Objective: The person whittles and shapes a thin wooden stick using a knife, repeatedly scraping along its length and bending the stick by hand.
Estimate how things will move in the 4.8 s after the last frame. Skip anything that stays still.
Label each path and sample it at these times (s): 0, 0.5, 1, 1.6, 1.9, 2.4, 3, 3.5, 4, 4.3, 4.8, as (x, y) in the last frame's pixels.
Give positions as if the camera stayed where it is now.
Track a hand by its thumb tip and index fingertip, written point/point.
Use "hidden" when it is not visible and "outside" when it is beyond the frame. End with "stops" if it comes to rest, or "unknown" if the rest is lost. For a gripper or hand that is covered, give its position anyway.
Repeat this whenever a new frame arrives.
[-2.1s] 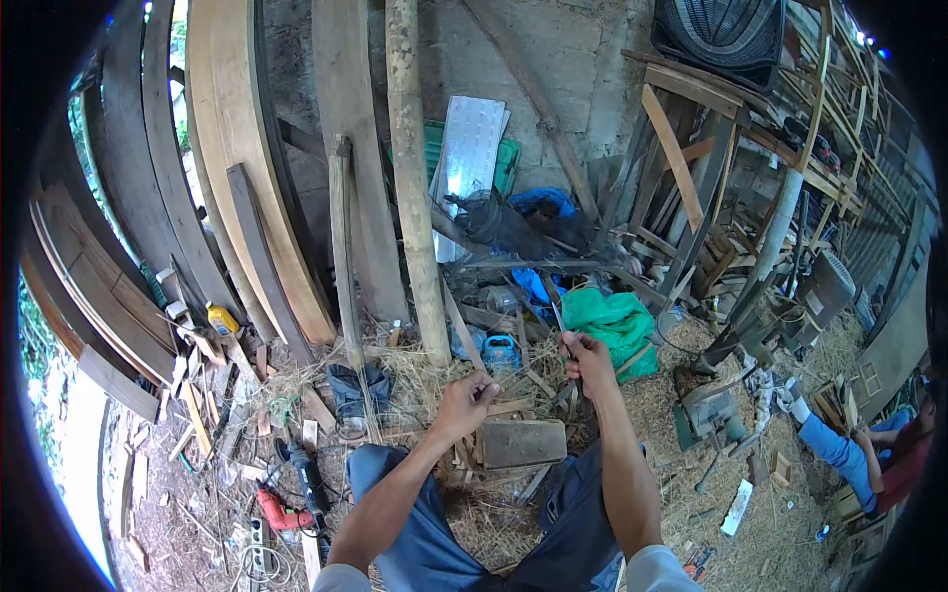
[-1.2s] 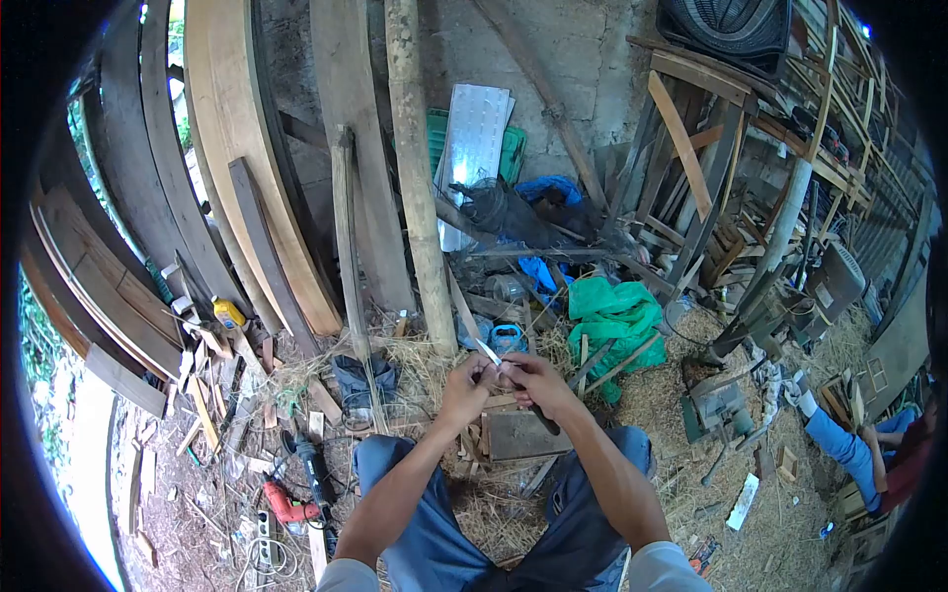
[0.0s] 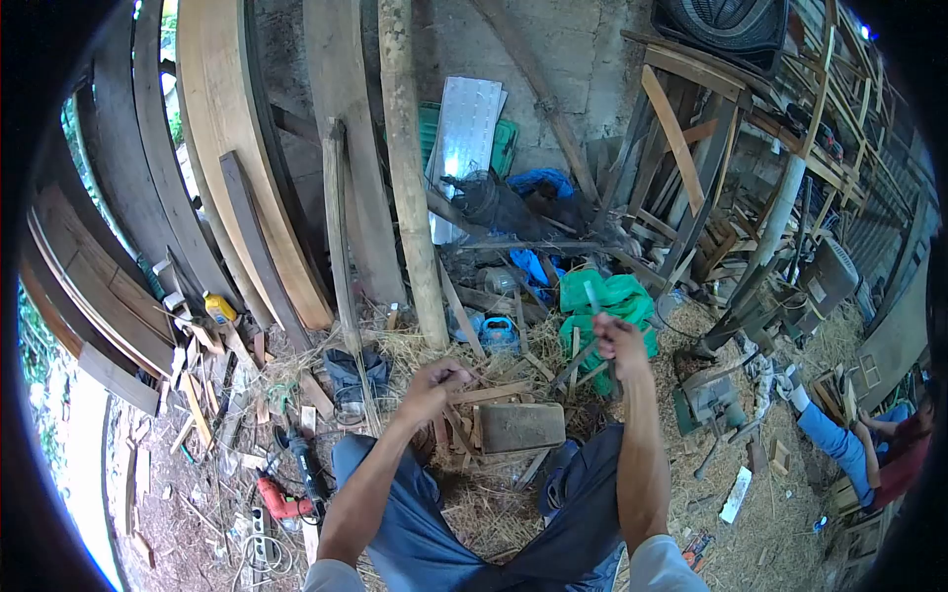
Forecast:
knife with dark handle: (606, 337) (566, 346) (538, 402) (533, 399) (533, 396) (586, 352) (502, 407) (539, 389) (512, 409) (534, 386) (528, 398)
thin wooden stick: (465, 377) (490, 391) (494, 415) (501, 410) (504, 409) (491, 423) (478, 413) (491, 417) (491, 417) (497, 418) (485, 418)
left hand: (466, 377)/(466, 380) (483, 400)/(481, 404) (491, 424)/(495, 425) (497, 420)/(502, 412) (502, 419)/(504, 410) (488, 428)/(491, 423) (473, 426)/(484, 421) (480, 430)/(492, 430) (486, 426)/(497, 427) (488, 428)/(496, 429) (477, 429)/(486, 430)
right hand: (596, 320)/(590, 328) (560, 326)/(551, 327) (518, 382)/(520, 386) (521, 384)/(507, 385) (522, 377)/(514, 385) (580, 320)/(571, 328) (489, 391)/(475, 394) (534, 361)/(521, 359) (497, 393)/(486, 399) (510, 372)/(505, 382) (513, 371)/(500, 380)

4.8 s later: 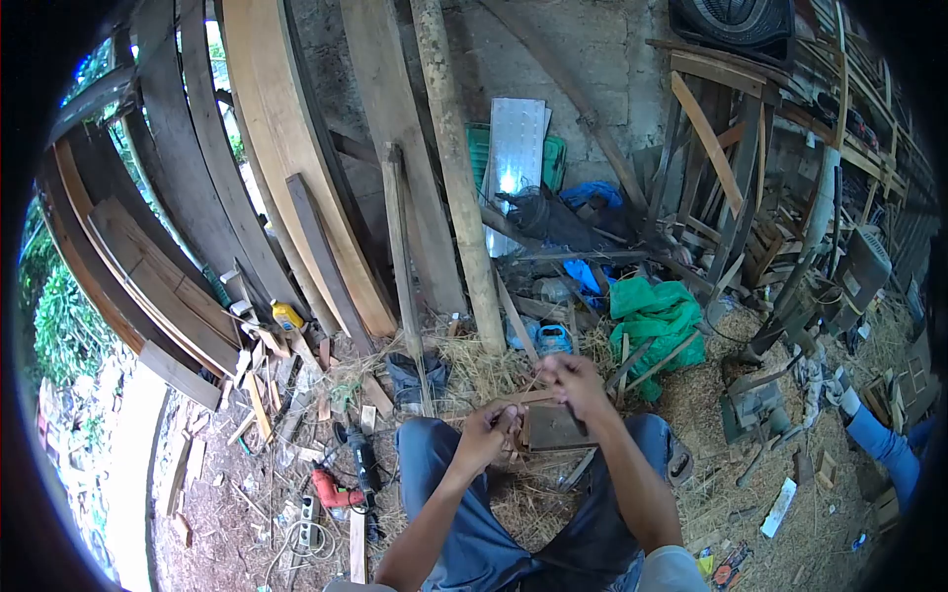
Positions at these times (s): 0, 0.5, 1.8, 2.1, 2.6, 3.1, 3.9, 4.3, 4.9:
knife with dark handle: (561, 385) (546, 397) (543, 395) (562, 381) (584, 365) (560, 381) (574, 374) (551, 388) (588, 374)
thin wooden stick: (521, 401) (510, 404) (483, 380) (454, 384) (485, 402) (499, 391) (510, 411) (514, 400) (502, 405)
left hand: (514, 411)/(522, 413) (504, 411)/(513, 418) (486, 375)/(485, 372) (430, 370)/(436, 370) (480, 403)/(482, 402) (494, 392)/(495, 389) (509, 417)/(510, 416) (505, 411)/(504, 411) (496, 416)/(497, 416)
right hand: (548, 360)/(537, 368) (523, 380)/(515, 391) (518, 386)/(523, 398) (537, 369)/(535, 377) (575, 341)/(572, 344) (557, 348)/(539, 360) (556, 355)/(550, 362) (528, 379)/(525, 385) (582, 342)/(577, 345)

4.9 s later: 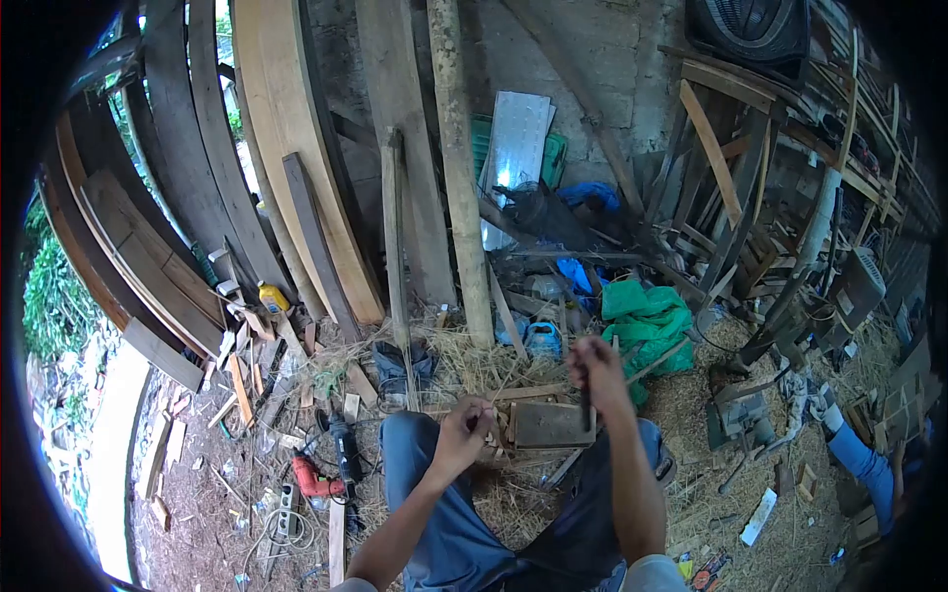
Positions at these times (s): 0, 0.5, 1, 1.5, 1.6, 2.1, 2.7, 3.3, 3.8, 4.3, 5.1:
knife with dark handle: (584, 374) (540, 388) (535, 397) (544, 393) (571, 375) (575, 378) (559, 385) (545, 387) (598, 356) (540, 393) (550, 392)
thin wooden stick: (496, 401) (511, 400) (509, 402) (513, 399) (511, 401) (504, 402) (519, 395) (521, 395) (515, 405) stops
left hand: (489, 412)/(490, 413) (504, 408)/(510, 409) (502, 408)/(510, 407) (503, 409)/(508, 406) (501, 415)/(505, 413) (493, 416)/(495, 410) (512, 408)/(517, 404) (516, 399)/(523, 404) (507, 413)/(511, 414) (508, 401)/(509, 403) (505, 408)/(508, 412)
right hand: (580, 341)/(574, 345) (529, 373)/(520, 379) (521, 387)/(516, 395) (531, 379)/(527, 385) (552, 358)/(548, 363) (564, 355)/(551, 357) (545, 363)/(542, 364) (532, 379)/(540, 381) (587, 341)/(584, 342) (525, 381)/(522, 382) (532, 376)/(526, 377)

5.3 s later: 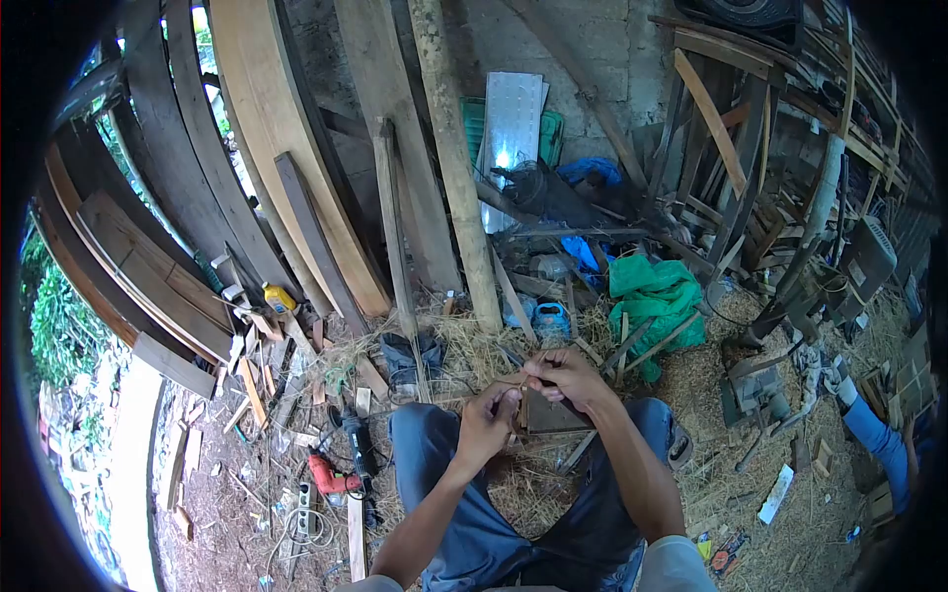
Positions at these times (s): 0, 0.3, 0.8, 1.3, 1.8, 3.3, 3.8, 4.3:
knife with dark handle: (550, 380) (605, 344) (551, 378) (568, 371) (561, 363) (581, 356) (554, 372) (571, 358)
left hand: (516, 394)/(518, 396) (499, 402)/(504, 406) (520, 393)/(524, 396) (522, 397)/(529, 401) (514, 363)/(522, 367) (521, 388)/(524, 373) (521, 377)/(518, 372) (519, 379)/(517, 373)
right hand: (529, 365)/(529, 375) (584, 326)/(579, 328) (533, 362)/(530, 371) (551, 350)/(547, 362) (550, 347)/(545, 338) (569, 342)/(568, 348) (544, 354)/(538, 357) (561, 343)/(557, 353)

